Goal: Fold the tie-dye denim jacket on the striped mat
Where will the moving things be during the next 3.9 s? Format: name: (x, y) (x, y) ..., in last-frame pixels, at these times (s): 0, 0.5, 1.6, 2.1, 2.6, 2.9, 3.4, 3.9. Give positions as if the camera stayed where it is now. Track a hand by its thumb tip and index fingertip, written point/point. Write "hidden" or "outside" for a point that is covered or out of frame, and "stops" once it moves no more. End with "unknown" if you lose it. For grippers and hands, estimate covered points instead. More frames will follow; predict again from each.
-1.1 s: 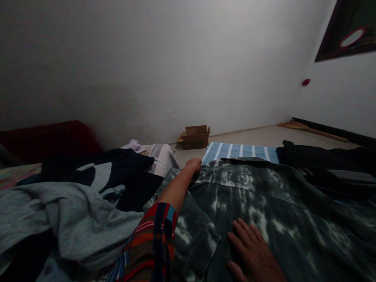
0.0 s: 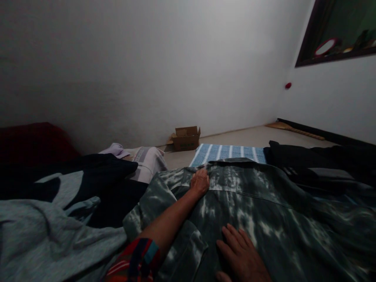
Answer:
green tie-dye denim jacket: (240, 221) (229, 211) (227, 213) (234, 216) (234, 218) (233, 221) (237, 222) (238, 226)
left hand: (208, 175)/(208, 174) (206, 175)/(208, 176) (215, 180)/(207, 170) (205, 177)/(203, 170) (202, 177)/(201, 171) (205, 186)/(197, 177) (221, 183)/(211, 173) (232, 184)/(222, 174)
right hand: (221, 273)/(216, 245) (211, 169)/(208, 169) (208, 167)/(206, 163) (208, 177)/(209, 168) (204, 190)/(207, 177) (205, 191)/(208, 179) (228, 195)/(230, 186) (250, 193)/(255, 180)

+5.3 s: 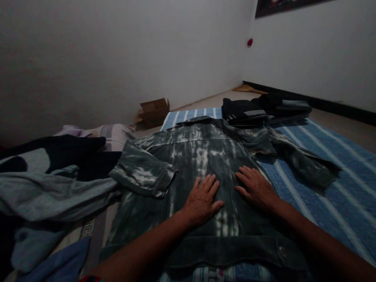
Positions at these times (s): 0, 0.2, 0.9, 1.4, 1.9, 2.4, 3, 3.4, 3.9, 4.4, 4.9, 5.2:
green tie-dye denim jacket: (209, 176) (211, 177) (209, 177) (209, 177) (207, 180) (209, 183) (206, 182) (206, 182) (206, 184) stops
left hand: (222, 202)/(220, 182) (223, 203)/(220, 185) (222, 206)/(222, 192) (223, 209)/(222, 192) (226, 232)/(221, 200) (223, 237)/(219, 207) (183, 212)/(179, 193) (169, 213)/(166, 196) (173, 227)/(176, 211) outside/(211, 244) (199, 255)/(207, 245) (198, 260)/(207, 245)
right hand: (238, 187)/(236, 175) (237, 201)/(233, 189) (273, 198)/(280, 187) (276, 209)/(278, 209) (279, 210)/(282, 211) (280, 212)/(281, 205) (226, 246)/(215, 220) (227, 251)/(217, 220) (230, 254)/(219, 227) (230, 263)/(223, 259) (230, 254)/(226, 256) (232, 258)/(227, 260)

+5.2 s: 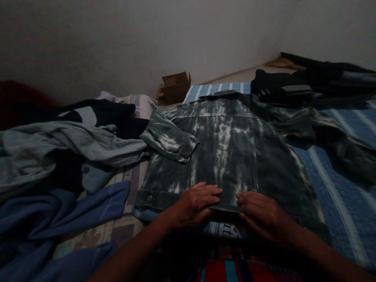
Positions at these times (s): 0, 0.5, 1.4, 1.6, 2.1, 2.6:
green tie-dye denim jacket: (225, 155) (223, 155) (220, 146) (220, 146) (216, 140) (216, 140)
left hand: (213, 212)/(221, 204) (198, 202)/(203, 181) unknown
right hand: (244, 217)/(239, 217) (239, 231)/(227, 215) (240, 194)/(238, 186) (256, 156)/(251, 152) (258, 106)/(258, 104) (262, 104)/(263, 107)

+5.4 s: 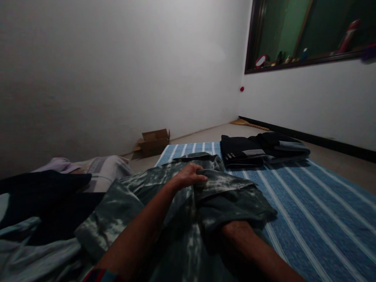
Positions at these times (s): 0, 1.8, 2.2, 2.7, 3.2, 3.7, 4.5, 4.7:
green tie-dye denim jacket: (191, 215) (172, 230) (171, 230) (171, 234) (172, 236) (172, 242) (170, 255) (172, 255)
left hand: (208, 180)/(206, 179) (151, 158)/(156, 156) (150, 148)/(158, 150) (161, 172)/(161, 174) (192, 268)/(200, 254) (183, 278)/(182, 248) outside outside
right hand: (216, 222)/(206, 211) (194, 271)/(193, 258) (186, 267)/(185, 246) (171, 281)/(178, 261) outside outside outside outside

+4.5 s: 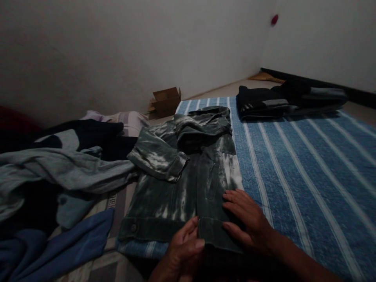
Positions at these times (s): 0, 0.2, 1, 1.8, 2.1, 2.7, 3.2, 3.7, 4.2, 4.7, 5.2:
green tie-dye denim jacket: (191, 168) (192, 168) (193, 168) (191, 172) (192, 172) (191, 174) (192, 173) (192, 173) (192, 176) (191, 176) (189, 174)
left hand: (205, 239)/(205, 214) (210, 239)/(207, 211) (218, 239)/(202, 207) (208, 234)/(198, 205) (207, 248)/(210, 215) (211, 238)/(214, 209) (195, 258)/(208, 226) (194, 258)/(205, 221) (194, 244)/(201, 213) (191, 233)/(201, 213) (196, 246)/(202, 217)
right hand: (227, 225)/(223, 208) (228, 226)/(223, 208) (226, 238)/(219, 207) (225, 262)/(212, 212) (226, 256)/(212, 210) (238, 241)/(220, 213) (227, 251)/(212, 228) (224, 264)/(205, 242) (229, 227)/(210, 233) (224, 228)/(201, 222) (229, 258)/(210, 243)

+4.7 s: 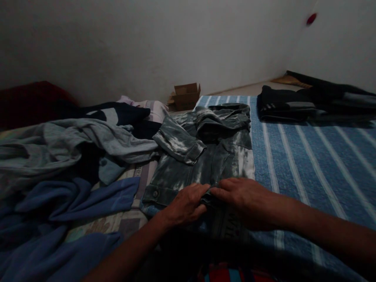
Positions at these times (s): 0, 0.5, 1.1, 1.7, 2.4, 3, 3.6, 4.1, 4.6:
green tie-dye denim jacket: (207, 158) (205, 158) (202, 155) (203, 154) (202, 154) (199, 153) stops
left hand: (202, 206)/(212, 192) (204, 219)/(212, 196) (207, 211)/(210, 194) (224, 175)/(229, 166) (234, 164)/(229, 149) (235, 166)/(232, 150) (235, 168)/(230, 151) (235, 166)/(227, 149) (233, 166)/(226, 151)
right hand: (233, 204)/(213, 197) (234, 232)/(219, 216) (224, 218)/(216, 196) (216, 221)/(211, 187) (215, 222)/(210, 192) (217, 143)/(216, 146) (215, 141)/(216, 141) (215, 143)/(213, 144) (226, 146)/(221, 142)

